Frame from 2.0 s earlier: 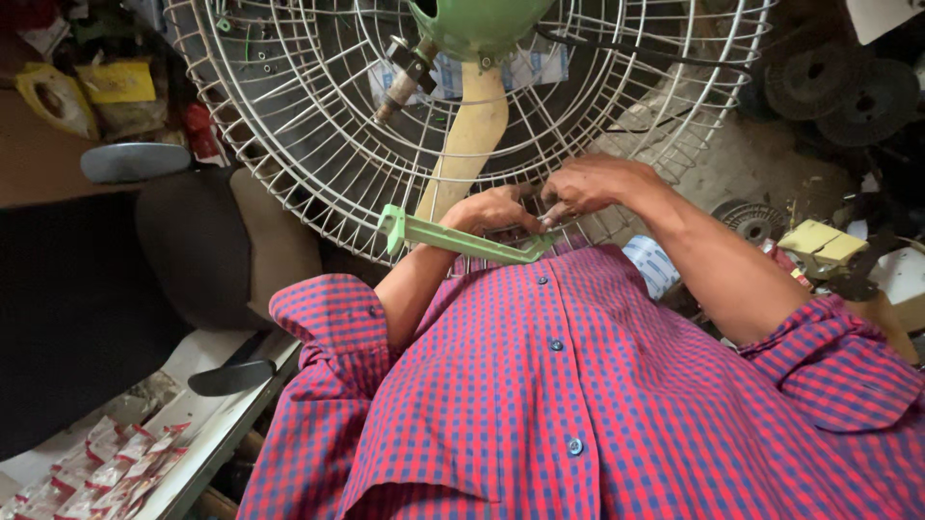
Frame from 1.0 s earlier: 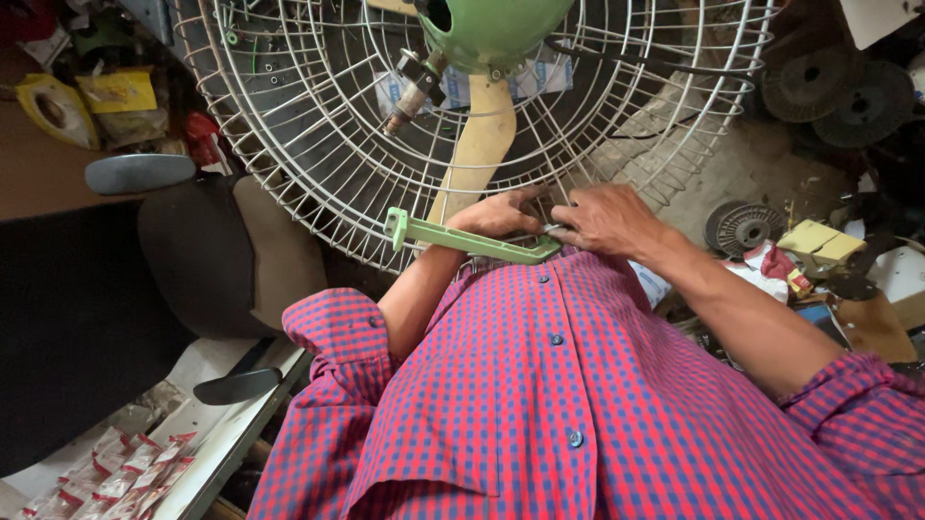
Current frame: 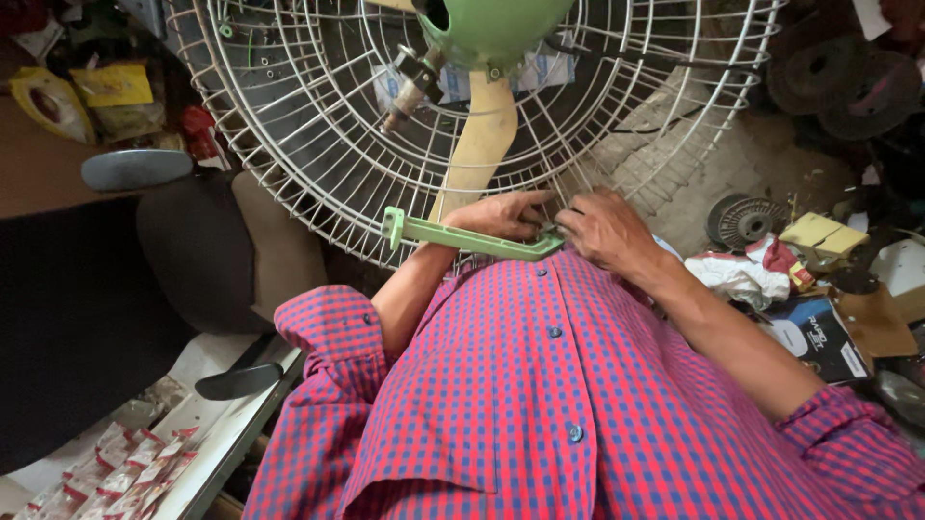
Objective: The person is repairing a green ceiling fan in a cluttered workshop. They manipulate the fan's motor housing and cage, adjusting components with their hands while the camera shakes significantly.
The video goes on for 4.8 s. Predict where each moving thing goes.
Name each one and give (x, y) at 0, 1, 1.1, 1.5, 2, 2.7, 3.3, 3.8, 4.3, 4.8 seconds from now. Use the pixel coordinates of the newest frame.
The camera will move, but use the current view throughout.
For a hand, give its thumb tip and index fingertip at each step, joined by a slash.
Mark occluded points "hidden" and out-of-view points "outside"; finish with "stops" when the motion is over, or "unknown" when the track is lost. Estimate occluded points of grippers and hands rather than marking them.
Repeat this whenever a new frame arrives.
green metal support bracket: (468, 241) (494, 171) (513, 151) (519, 151) (577, 133) (548, 133) (548, 143) (548, 137) (555, 146) (558, 146)
left hand: (532, 238)/(558, 198) (526, 228)/(537, 215) (536, 231)/(548, 219) (533, 234)/(548, 218) (531, 239)/(553, 198) (523, 235)/(545, 205) (542, 242)/(540, 200) (557, 235)/(532, 220) (562, 243)/(541, 229) (568, 248)/(545, 234)
right hand: (566, 232)/(563, 223) (516, 207)/(514, 175) (524, 189)/(532, 153) (523, 181)/(531, 149) (564, 150)/(556, 147) (524, 129)/(543, 90) (530, 80)/(560, 23) (527, 86)/(551, 29) (575, 31)/(572, 13) (550, 98)/(569, 34)

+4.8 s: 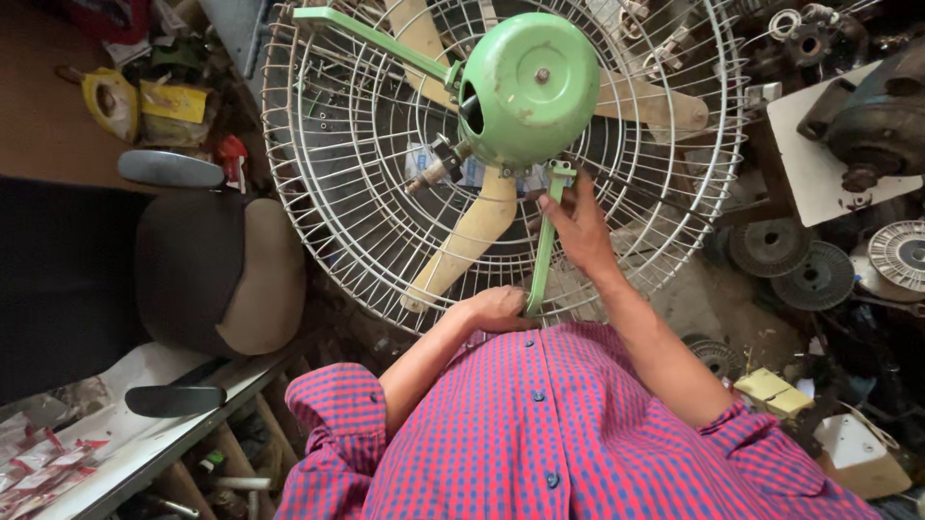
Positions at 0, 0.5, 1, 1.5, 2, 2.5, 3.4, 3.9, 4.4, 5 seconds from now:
green metal support bracket: (546, 241) (548, 240) (545, 244) (530, 259) (532, 252) (530, 250) (536, 247) (539, 238) (539, 234) (532, 243)
left hand: (535, 329)/(520, 312) (491, 186)/(503, 181) (479, 152)/(500, 150) (482, 140)/(499, 143) (487, 130)/(520, 137) (485, 138)/(500, 142) (465, 152)/(492, 151) (465, 153)/(482, 154) (473, 158)/(484, 158) (467, 222)/(458, 199)
right hand: (546, 202)/(572, 162) (544, 197)/(573, 155) (547, 205)/(570, 177) (522, 225)/(539, 192) (523, 222)/(538, 186) (522, 222)/(527, 192) (530, 212)/(529, 196) (533, 213)/(531, 196) (531, 204)/(532, 189) (520, 219)/(534, 190)

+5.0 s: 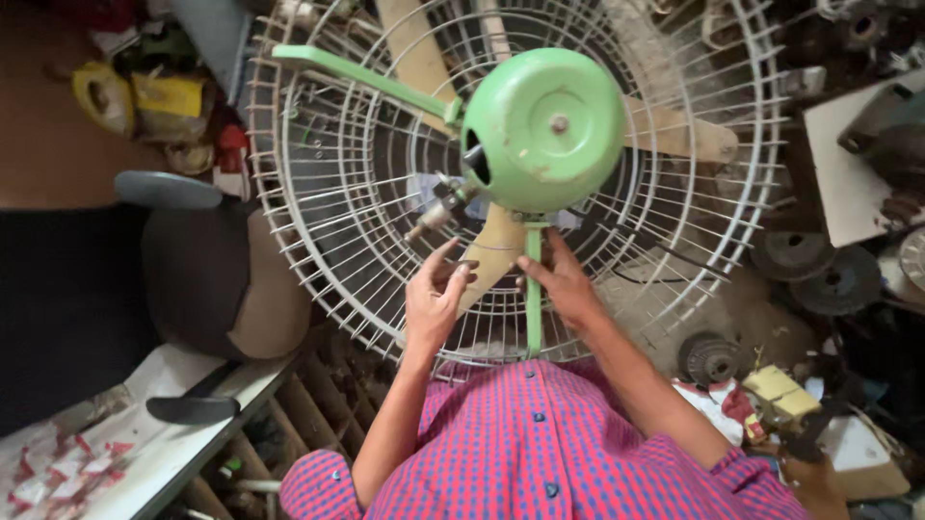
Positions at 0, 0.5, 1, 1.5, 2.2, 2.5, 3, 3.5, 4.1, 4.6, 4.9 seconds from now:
green metal support bracket: (533, 289) (515, 280) stops
small metal bolt: (468, 263) (403, 288) (426, 286) hidden hidden hidden hidden hidden hidden hidden hidden
left hand: (465, 267)/(457, 238) (394, 288)/(388, 263) (415, 288)/(413, 264) (457, 275)/(464, 252) (475, 306)/(468, 279) (502, 355)/(479, 316) (511, 349)/(477, 311) (508, 356)/(478, 315) (512, 364)/(480, 331) (515, 381)/(480, 347) (453, 397)/(430, 365)
right hand: (522, 260)/(538, 224) (561, 273)/(556, 246) (590, 296)/(597, 275) (600, 332)/(612, 313) (652, 377)/(654, 362) (662, 428)/(658, 419) (672, 398)/(668, 383) (666, 425)/(662, 410) (664, 409)/(659, 394) (650, 397)/(646, 382) (602, 391)/(600, 375)

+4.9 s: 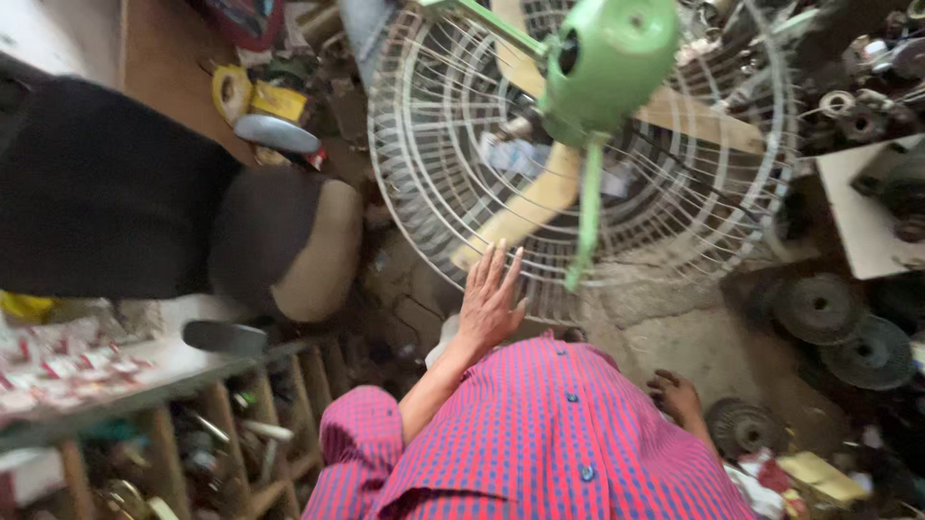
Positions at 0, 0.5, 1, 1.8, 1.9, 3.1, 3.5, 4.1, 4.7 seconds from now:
left hand: (526, 302)/(518, 253) (355, 217)/(345, 196) (340, 130)/(340, 121) (391, 38)/(394, 19) (395, 38)/(395, 18) (410, 36)/(418, 23) (413, 42)/(419, 27) (396, 35)/(402, 23) (398, 30)/(401, 23)
right hand: (650, 371)/(647, 360) (555, 352)/(558, 343) (547, 355)/(550, 351) (468, 353)/(478, 355) (461, 345)/(472, 347) (454, 356)/(461, 357) (456, 352)/(464, 353) (441, 348)/(458, 346) (442, 345)/(459, 344)

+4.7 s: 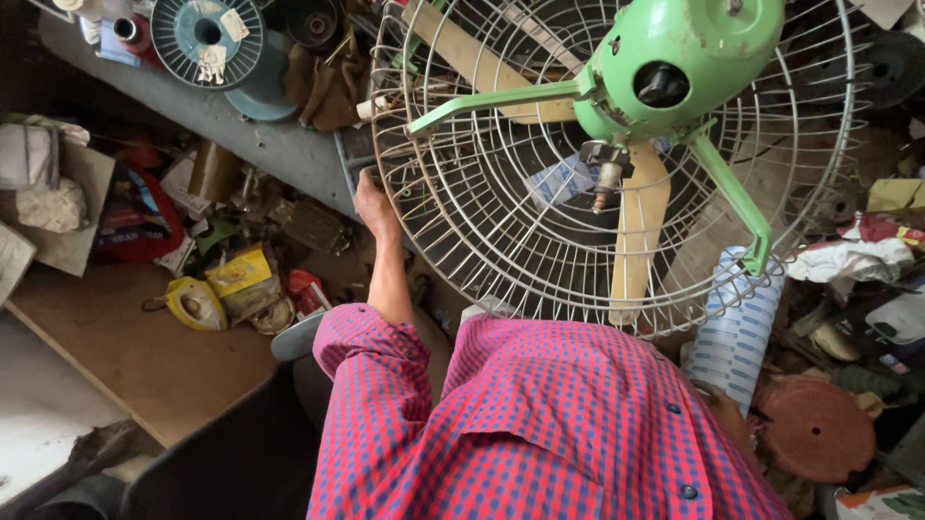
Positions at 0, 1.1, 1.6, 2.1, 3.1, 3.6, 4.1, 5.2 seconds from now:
small metal bolt: hidden (657, 227) (800, 163) hidden hidden hidden hidden hidden
left hand: (381, 178)/(378, 170) (651, 244)/(646, 207) (669, 221)/(668, 189) (685, 200)/(681, 184) (761, 159)/(739, 171) (754, 163)/(733, 175) (771, 201)/(760, 213) outside
right hand: (684, 392)/(687, 375) (657, 242)/(651, 222) (799, 166)/(793, 149) (698, 144)/(690, 131) (695, 169)/(685, 161) (707, 154)/(702, 127) (696, 168)/(691, 149) (690, 154)/(683, 151)

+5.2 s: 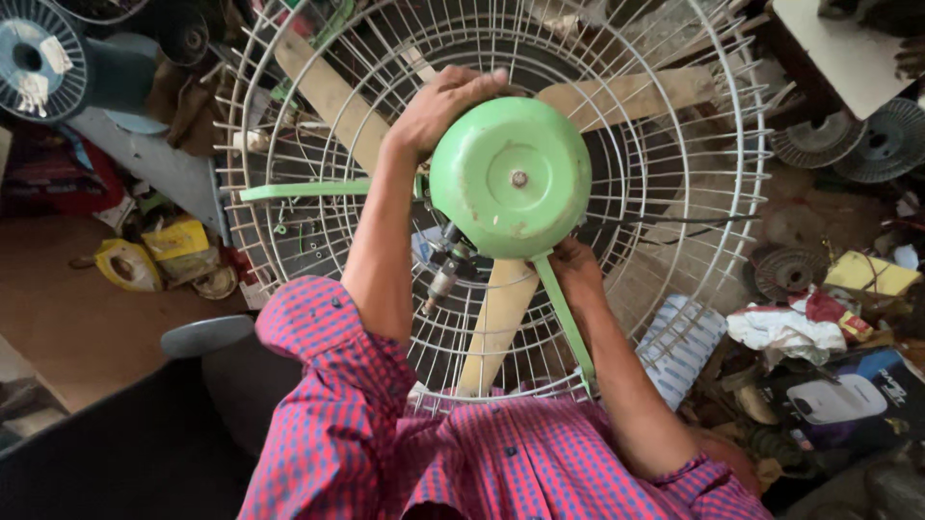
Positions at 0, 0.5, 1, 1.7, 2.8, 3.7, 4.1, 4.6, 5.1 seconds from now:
left hand: (502, 77)/(513, 100) (482, 73)/(500, 79) (534, 339)/(537, 336) (542, 307)/(547, 313) (485, 302)/(431, 285) (492, 293)/(423, 248) stops
right hand: (538, 255)/(534, 249) (539, 257)/(535, 254) (535, 258)/(530, 254) (557, 238)/(540, 226) (550, 250)/(536, 243) (560, 266)/(545, 252) (554, 262)/(549, 249) (569, 266)/(553, 253) (561, 272)/(553, 255)

